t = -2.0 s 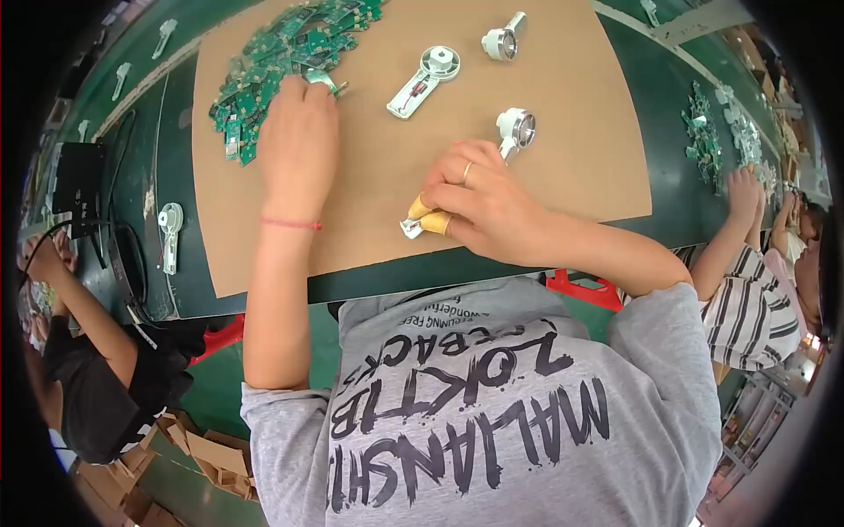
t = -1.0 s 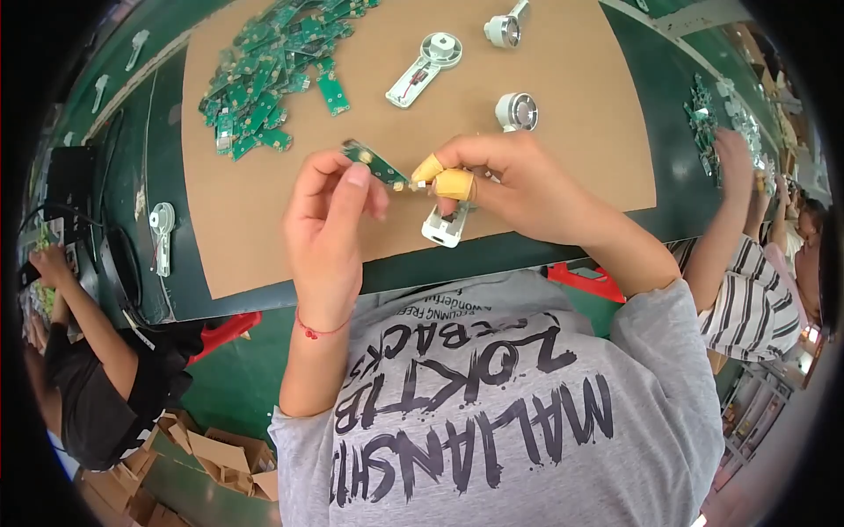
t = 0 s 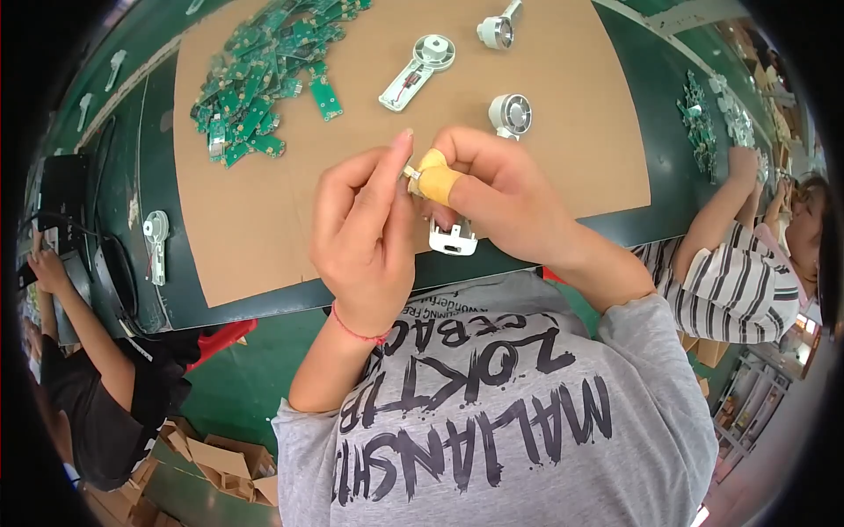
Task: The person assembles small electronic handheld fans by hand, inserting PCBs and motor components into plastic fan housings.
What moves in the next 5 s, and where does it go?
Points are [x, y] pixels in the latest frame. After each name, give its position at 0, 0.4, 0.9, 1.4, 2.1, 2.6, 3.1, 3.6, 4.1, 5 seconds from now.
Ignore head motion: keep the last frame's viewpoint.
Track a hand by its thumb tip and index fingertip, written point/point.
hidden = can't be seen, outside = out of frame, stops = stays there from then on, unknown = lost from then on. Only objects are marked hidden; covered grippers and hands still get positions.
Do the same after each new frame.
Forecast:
white fan housing: [452, 236] [461, 245] [422, 208] [438, 244] [403, 157] [393, 137] [369, 94] hidden hidden hidden
green circuit board: [407, 175] [414, 177] [403, 166] [412, 219] [428, 195] [419, 172] [398, 147] hidden hidden hidden
white fan housing: [418, 70] [418, 70] [418, 70] [418, 70] [418, 70] [418, 70] [418, 70] [418, 70] [425, 127] [428, 154]
green circuit board: [326, 99] [326, 99] [326, 99] [326, 99] [326, 99] [326, 99] [326, 99] [326, 99] [326, 99] [391, 155]
left hand: [395, 183]/[403, 135] [388, 196]/[411, 142] [385, 177]/[368, 126] [430, 199]/[471, 206] [397, 162]/[363, 100] [388, 145]/[355, 83] [370, 84]/[327, 37] [423, 124]/[400, 79] [379, 133]/[369, 123] [398, 173]/[388, 156]
right hand: [432, 190]/[431, 194] [431, 180]/[424, 197] [414, 169]/[410, 158] [441, 208]/[426, 196] [441, 179]/[437, 166] [423, 150]/[437, 139] [385, 123]/[406, 135] outside [441, 131]/[426, 119] [448, 161]/[440, 148]

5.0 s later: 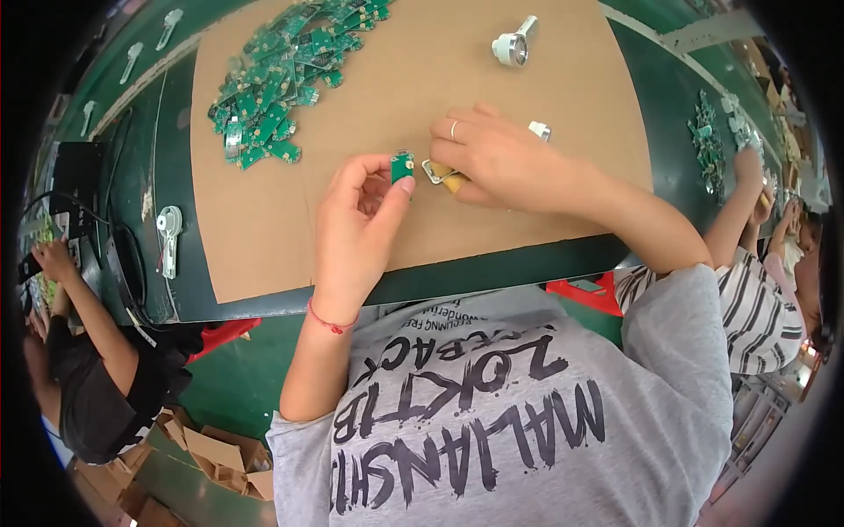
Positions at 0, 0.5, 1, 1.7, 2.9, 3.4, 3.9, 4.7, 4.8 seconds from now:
white fan housing: [438, 169] [457, 173] [446, 220] [453, 251] [426, 171] [424, 163] [407, 126] hidden hidden
green circuit board: [402, 169] [368, 205] [400, 172] [414, 188] [489, 234] [448, 199] [434, 185] hidden hidden
white fan housing: [514, 43] [514, 43] [514, 43] [514, 43] [514, 43] [514, 43] [514, 43] [514, 43] [497, 37]
left hand: [408, 186]/[399, 169] [368, 203]/[369, 189] [409, 179]/[409, 157] [395, 195]/[410, 172] [417, 172]/[397, 116] [418, 172]/[384, 106] [433, 127]/[365, 63] [424, 169]/[422, 137] [435, 168]/[435, 137]
right hand: [457, 176]/[450, 162] [463, 147]/[447, 142] [447, 183]/[432, 184] [437, 201]/[425, 203] [479, 212]/[473, 209] [460, 178]/[455, 166] [427, 167]/[427, 161] [508, 40]/[511, 29] [502, 59]/[495, 39]

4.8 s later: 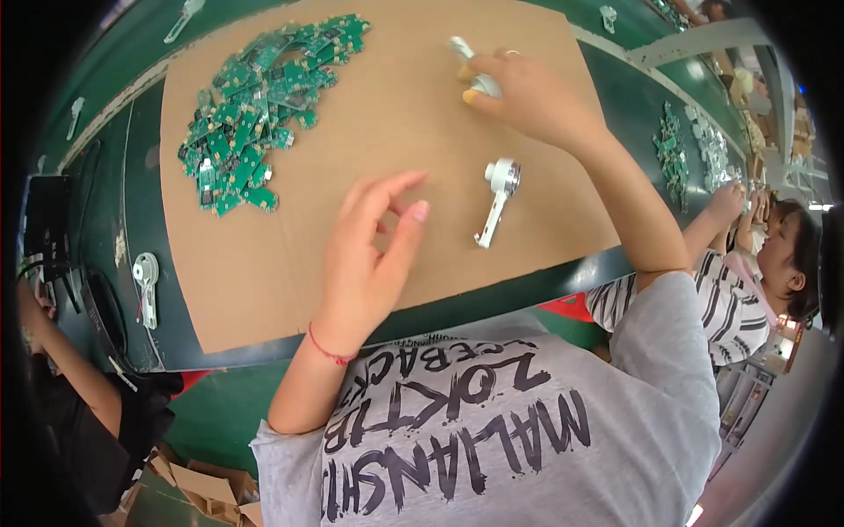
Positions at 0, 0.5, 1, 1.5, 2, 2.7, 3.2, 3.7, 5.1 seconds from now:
white fan housing: [476, 71] [402, 226] [399, 247] [396, 269] [441, 283] [444, 309] [467, 322] [419, 284] [434, 275]
green circuit board: hidden hidden hidden hidden [386, 246] [408, 240] [420, 246] [404, 238] hidden
left hand: [417, 213]/[417, 180] [370, 235]/[365, 213] [381, 246]/[377, 231] [259, 171]/[248, 161] [398, 243]/[388, 229] [395, 244]/[398, 241] [389, 252]/[403, 250] [403, 251]/[388, 233] [423, 218]/[475, 245]
right hand: [478, 91]/[470, 69] [427, 215]/[400, 200] [410, 242]/[389, 220] [408, 248]/[398, 237] [441, 233]/[430, 229] [430, 251]/[415, 266] [443, 265]/[427, 276] [416, 237]/[416, 222] [476, 251]/[458, 235]

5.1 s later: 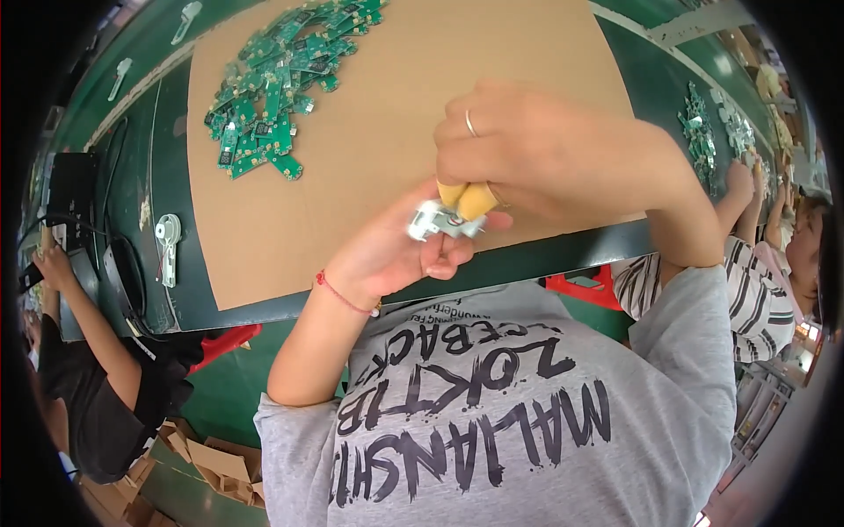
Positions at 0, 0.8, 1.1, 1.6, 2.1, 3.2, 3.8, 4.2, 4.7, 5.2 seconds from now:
white fan housing: [444, 221] [431, 171] [417, 159] [421, 166] [415, 163] [373, 59] hidden hidden hidden hidden
green circuit board: hidden [515, 232] [450, 189] [450, 191] [438, 200] [397, 82] hidden hidden hidden hidden
white fan housing: [509, 178] [509, 178] [509, 178] [509, 178] [509, 178] [509, 178] [509, 178] [512, 184] [470, 211] [493, 220]
left hand: [437, 171]/[490, 200] [421, 169]/[401, 101] [415, 170]/[382, 90] [425, 176]/[388, 94] [408, 158]/[377, 97] [303, 95]/[281, 62] [303, 125]/[305, 92] [496, 238]/[488, 227] [394, 148]/[376, 124] [357, 130]/[348, 115]
right hand: [489, 200]/[469, 182] [499, 219]/[494, 208] [456, 144]/[439, 147] [457, 153]/[443, 152] [446, 166]/[443, 161] [388, 75]/[390, 107] outside [509, 189]/[513, 154] [482, 187]/[467, 183] [467, 193]/[466, 179]

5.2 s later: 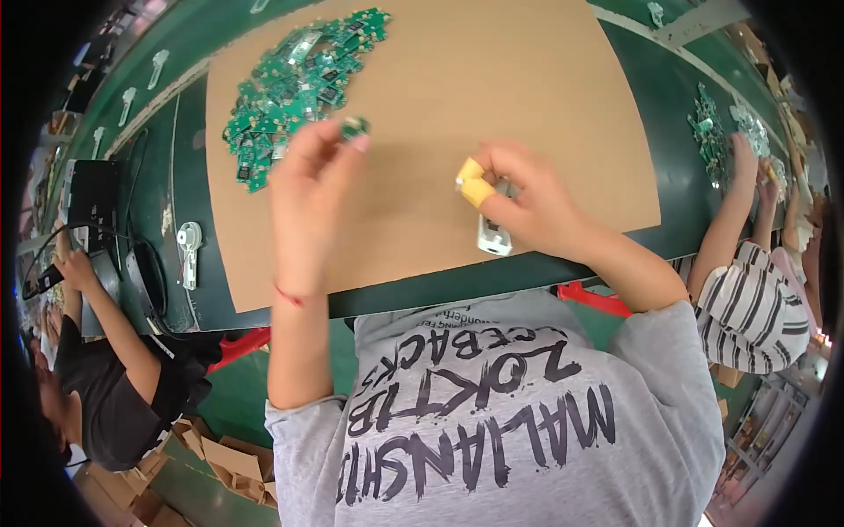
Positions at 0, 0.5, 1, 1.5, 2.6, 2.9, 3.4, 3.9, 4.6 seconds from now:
white fan housing: [496, 228] [472, 256] [461, 265] [460, 225] [445, 162] [417, 171] [401, 97] outside outside
green circuit board: [353, 129] [417, 179] [436, 186] [406, 199] [450, 190] [443, 198] [425, 178] hidden hidden
left hand: [363, 143]/[355, 128] [421, 192]/[433, 160] [409, 207]/[425, 169] [404, 191]/[355, 137] [429, 166]/[392, 101] [412, 167]/[383, 106] [418, 127]/[353, 79] [423, 190]/[416, 145] [453, 284]/[471, 232]
right hand: [472, 202]/[471, 188] [456, 205]/[459, 191] [451, 209]/[453, 200] [426, 192]/[422, 186] [459, 169]/[455, 159] [452, 183]/[451, 166] [420, 155]/[402, 162] outside [555, 130]/[570, 102]

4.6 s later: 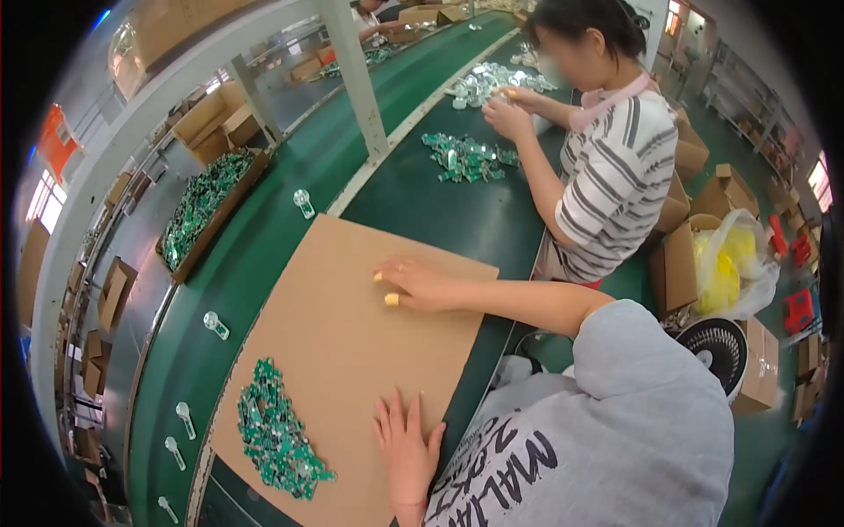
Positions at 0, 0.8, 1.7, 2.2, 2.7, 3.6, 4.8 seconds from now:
small heap of green circuit boards: [467, 158] [467, 158] [481, 154] [507, 163] [490, 156] stops
left hand: [441, 428]/[416, 399] [451, 424]/[425, 394] [417, 419]/[409, 401] [420, 420]/[410, 400] [423, 418]/[413, 398] [424, 418]/[413, 399] [386, 228]/[392, 216]
right hand: [393, 300]/[381, 278] [394, 292]/[384, 274] [427, 145]/[430, 141] [459, 166]/[455, 157] [441, 174]/[436, 156] [407, 279]/[393, 263] [431, 247]/[414, 231]

